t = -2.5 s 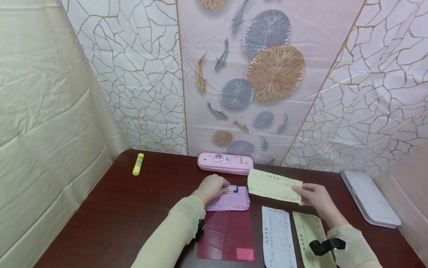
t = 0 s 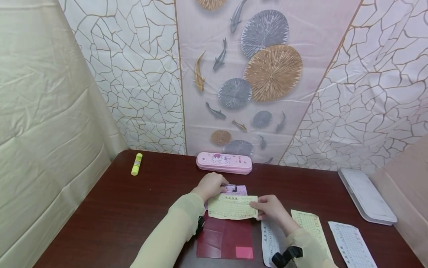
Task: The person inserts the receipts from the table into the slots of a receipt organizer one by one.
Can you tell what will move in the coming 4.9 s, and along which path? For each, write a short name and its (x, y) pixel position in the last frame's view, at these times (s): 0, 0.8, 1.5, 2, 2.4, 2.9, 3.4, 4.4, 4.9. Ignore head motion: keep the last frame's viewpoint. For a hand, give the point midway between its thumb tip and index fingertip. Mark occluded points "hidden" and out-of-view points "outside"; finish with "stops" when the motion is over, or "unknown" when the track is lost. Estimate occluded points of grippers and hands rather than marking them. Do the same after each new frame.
yellow paper receipt: (233, 207) (226, 204) (226, 203) (225, 203) (225, 202) (226, 200) (227, 199) stops
right hand: (255, 205) (247, 200) (245, 198) (241, 198) (242, 198) (242, 197) (244, 196) (244, 194) (247, 196)

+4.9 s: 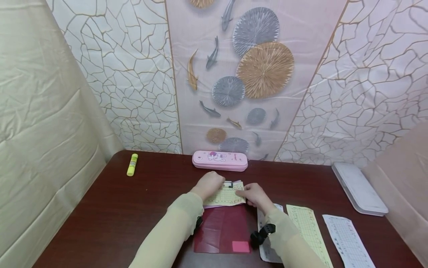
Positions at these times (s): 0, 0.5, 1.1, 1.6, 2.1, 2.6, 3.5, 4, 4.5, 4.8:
white paper receipt: (267, 247) (267, 247) (267, 247) (267, 247) (267, 247) (279, 237) (274, 237) (268, 229) (264, 224) (258, 221)
right hand: (243, 193) (246, 195) (258, 195) (271, 199) (272, 202) (272, 203) (275, 204) (280, 203) (280, 202) (275, 201)

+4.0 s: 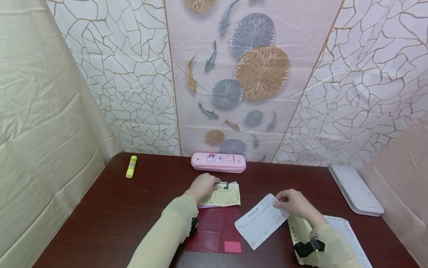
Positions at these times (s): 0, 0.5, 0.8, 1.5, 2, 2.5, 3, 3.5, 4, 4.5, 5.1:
white paper receipt: (262, 221) (259, 216) (253, 213) (238, 208) (231, 206) (225, 203) (221, 201) stops
right hand: (278, 203) (278, 202) (273, 201) (261, 200) (253, 200) (248, 198) (243, 197) (243, 197) (241, 196) (238, 197) (237, 197)

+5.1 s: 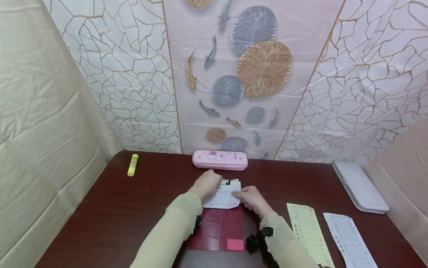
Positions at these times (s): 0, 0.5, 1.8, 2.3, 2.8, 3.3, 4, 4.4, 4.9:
yellow paper receipt: (308, 234) (308, 234) (308, 234) (308, 234) (308, 234) (308, 234) (308, 234) (314, 244) (309, 242)
right hand: (239, 195) (238, 192) (243, 194) (250, 195) (263, 197) (279, 203) (301, 210) stops

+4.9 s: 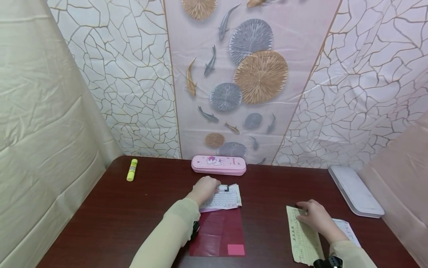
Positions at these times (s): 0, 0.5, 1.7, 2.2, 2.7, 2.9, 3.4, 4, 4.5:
yellow paper receipt: (304, 236) (301, 236) (274, 220) (259, 215) (245, 212) (238, 212) (228, 209) (221, 207) (219, 204)
right hand: (300, 210) (299, 211) (294, 210) (281, 207) (269, 205) (263, 204) (252, 203) (246, 202) (242, 201)

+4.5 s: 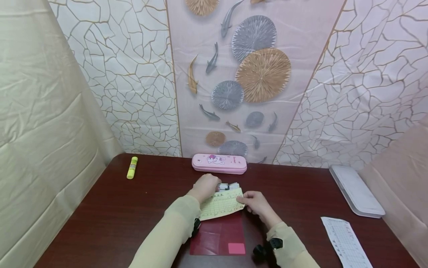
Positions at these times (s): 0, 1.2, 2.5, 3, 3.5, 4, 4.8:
right hand: (243, 200) (238, 200) (239, 197) (238, 196) (238, 195) (242, 201) (266, 200)

